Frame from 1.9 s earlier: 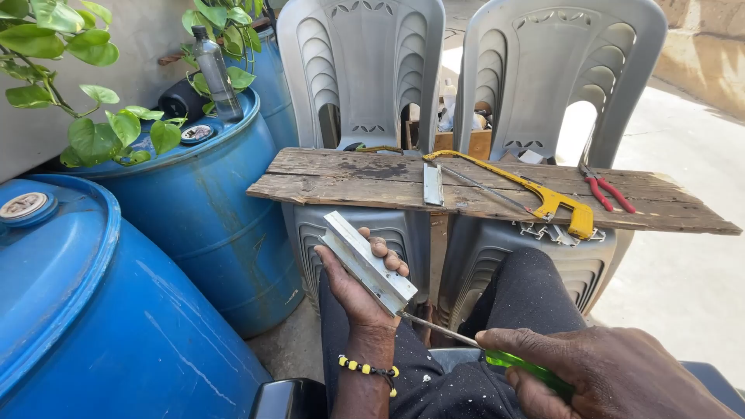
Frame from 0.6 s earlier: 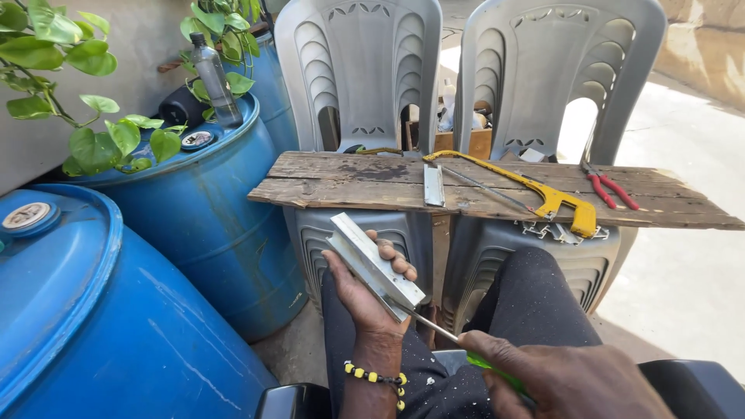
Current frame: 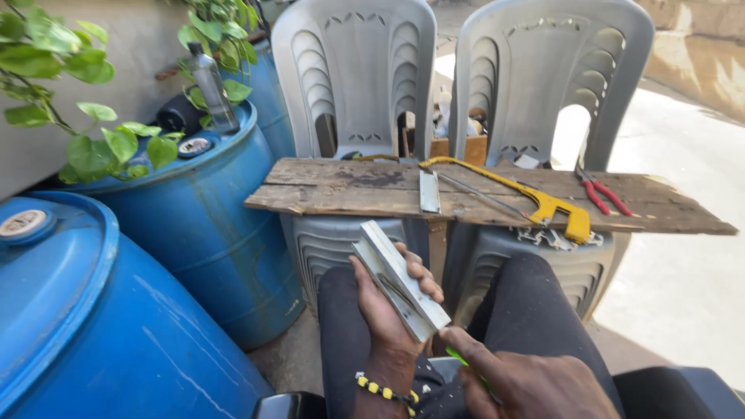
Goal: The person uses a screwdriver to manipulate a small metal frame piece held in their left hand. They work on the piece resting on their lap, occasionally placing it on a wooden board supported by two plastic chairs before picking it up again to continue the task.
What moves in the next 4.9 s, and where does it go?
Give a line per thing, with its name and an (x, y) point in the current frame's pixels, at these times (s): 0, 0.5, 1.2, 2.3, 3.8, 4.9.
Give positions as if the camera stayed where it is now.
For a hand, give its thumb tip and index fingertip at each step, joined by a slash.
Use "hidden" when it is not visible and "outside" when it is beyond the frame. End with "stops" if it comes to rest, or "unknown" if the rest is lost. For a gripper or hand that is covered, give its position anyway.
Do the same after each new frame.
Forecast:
silver aluminium profile piece: (400, 280) (405, 281) (413, 288) (403, 279) (384, 282) (360, 274)
green-handled screwdriver: (442, 342) (446, 333) (449, 327) (484, 271) (479, 369) (483, 381)
left hand: (350, 261)/(402, 247) (354, 260)/(413, 250) (368, 261)/(427, 260) (358, 257)/(405, 242) (352, 258)/(380, 228) (328, 257)/(347, 225)
right hand: (472, 379)/(445, 326) (467, 371)/(444, 321) (470, 373)/(445, 305) (505, 299)/(490, 262) (502, 398)/(477, 352) outside/(489, 365)

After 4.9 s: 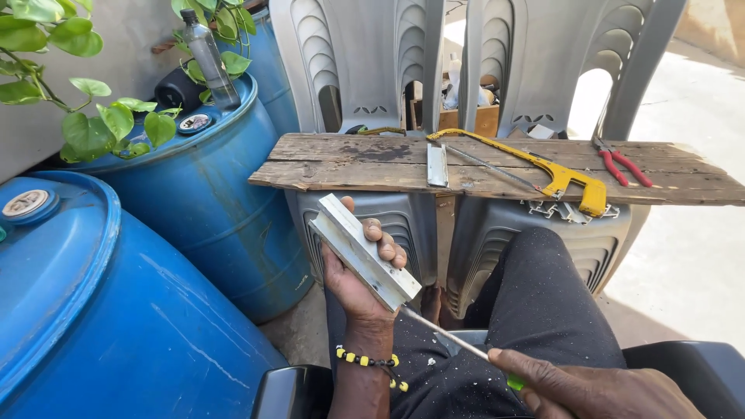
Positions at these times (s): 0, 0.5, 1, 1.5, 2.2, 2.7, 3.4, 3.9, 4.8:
silver aluminium profile piece: (364, 253) (361, 258) (360, 261) (375, 265) (357, 261) (366, 259) (371, 254) (374, 250) (383, 251)
green-handled screwdriver: (490, 360) (493, 351) (486, 359) (492, 346) (479, 359) (497, 352) (476, 351) (499, 338) (499, 335)
left hand: (331, 235)/(351, 201) (306, 249)/(362, 226) (320, 239)/(362, 229) (340, 237)/(383, 235) (324, 238)/(361, 229) (329, 240)/(370, 231) (323, 242)/(374, 231) (320, 241)/(370, 221) (323, 242)/(370, 214)
right hand: (531, 399)/(497, 343) (538, 387)/(492, 342) (539, 391)/(493, 357) (528, 371)/(492, 344) (498, 360)/(460, 361) (519, 347)/(482, 365) (494, 370)/(467, 340) (534, 373)/(497, 332) (530, 366)/(495, 334)

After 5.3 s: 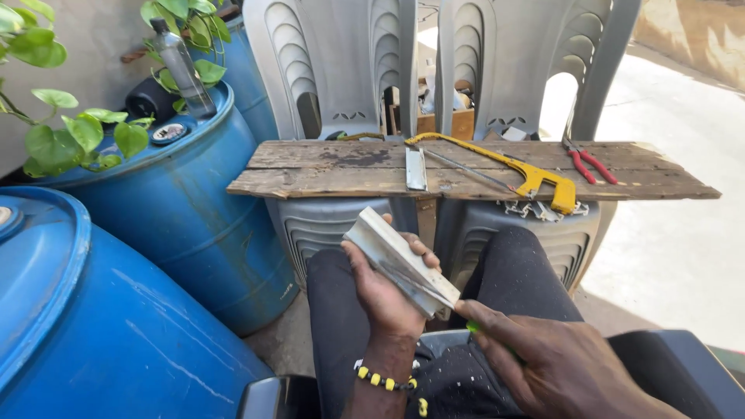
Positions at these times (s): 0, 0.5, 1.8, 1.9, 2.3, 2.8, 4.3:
silver aluminium profile piece: (402, 263) (389, 251) (363, 260) (375, 263) (364, 260) (354, 260) (384, 265)
green-handled screwdriver: (461, 314) (498, 306) (496, 308) (484, 311) (510, 298) (498, 308) (466, 308)
left hand: (342, 247)/(390, 217) (339, 236)/(371, 202) (314, 258)/(356, 232) (324, 256)/(371, 234) (316, 252)/(357, 231) (303, 255)/(341, 236) (330, 257)/(380, 229)
right hand: (484, 345)/(455, 300) (528, 332)/(487, 304) (515, 310)/(512, 346) (501, 315)/(488, 346) (535, 318)/(510, 290) (528, 332)/(490, 295) (497, 357)/(469, 300)

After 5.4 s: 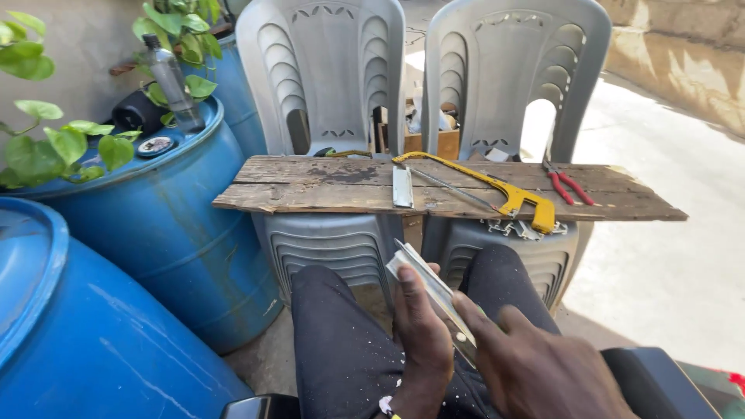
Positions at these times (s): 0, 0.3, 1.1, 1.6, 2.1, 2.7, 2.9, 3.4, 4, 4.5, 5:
silver aluminium profile piece: (433, 299) (390, 288) (380, 285) (381, 286) (379, 284) (379, 286) (376, 285) (381, 289) (380, 293) (379, 289) (372, 286)
green-handled screwdriver: (459, 308) (507, 289) (455, 315) (456, 321) (458, 334) (469, 309) (467, 328) (449, 336) (441, 338) (446, 344) (479, 335)
left hand: (399, 276)/(434, 269) (336, 268)/(394, 243) (320, 263)/(385, 233) (325, 262)/(389, 237) (320, 260)/(386, 233) (315, 262)/(379, 233) (315, 265)/(376, 231) (320, 267)/(381, 235) (316, 274)/(379, 238) (315, 270)/(376, 235) (307, 264)/(371, 242)
right hand: (480, 352)/(461, 294) (533, 327)/(516, 283) (480, 338)/(467, 316) (474, 342)/(473, 330) (469, 352)/(464, 355) (502, 327)/(478, 292) (501, 359)/(470, 305) (490, 379)/(445, 322) (475, 387)/(439, 327) (481, 389)/(444, 331) (502, 354)/(469, 321)

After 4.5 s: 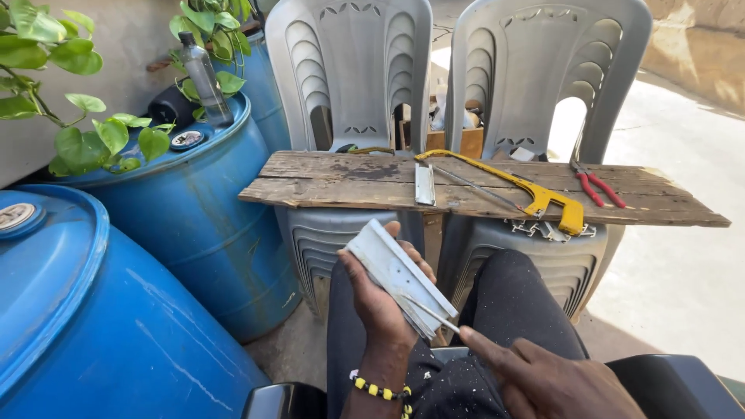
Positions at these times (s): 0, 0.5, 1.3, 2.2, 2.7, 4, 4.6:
silver aluminium profile piece: (400, 278) (393, 276) (384, 293) (463, 316) (470, 281) (460, 268) (465, 275)
green-handled screwdriver: (467, 336) (502, 329) (515, 330) (558, 275) (591, 284) (638, 379) (606, 326)
left hand: (339, 258)/(399, 225) (330, 251)/(394, 232) (336, 262)/(392, 237) (466, 362)/(488, 289) (494, 307)/(478, 251) (485, 287)/(469, 251) (474, 289)/(474, 255)
right hand: (501, 383)/(465, 324) (525, 348)/(492, 314) (539, 350)/(523, 323) (594, 313)/(578, 271) (634, 281)/(653, 252) (701, 392)/(671, 410) (693, 359)/(728, 303)

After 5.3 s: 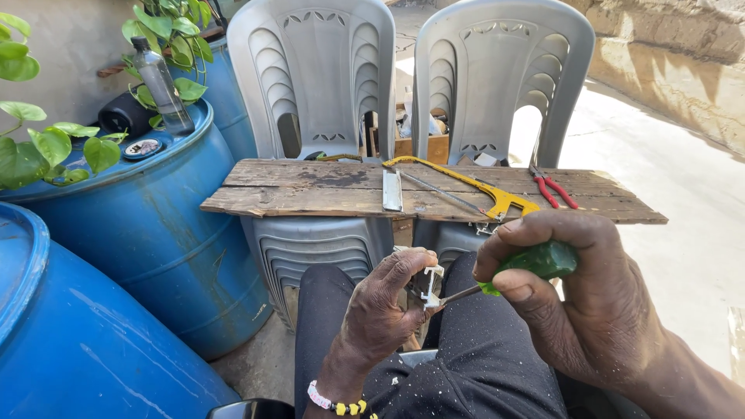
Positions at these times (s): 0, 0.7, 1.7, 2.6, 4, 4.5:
silver aluminium profile piece: (426, 283) (454, 307) (456, 316) (459, 322) (446, 317) (454, 318)
green-handled screwdriver: (489, 286) (508, 280) (492, 300) (478, 315) hidden (488, 311)
left hand: (434, 299)/(434, 261) (454, 313)/(477, 288) (463, 318)/(479, 310) (465, 328)/(483, 313) (460, 326)/(466, 306) (448, 330)/(474, 304)
right hand: (510, 279)/(523, 235) (467, 263)/(511, 233) (494, 255)/(507, 308) (482, 261)/(492, 313) (463, 282)/(470, 319) (524, 271)/(538, 320)

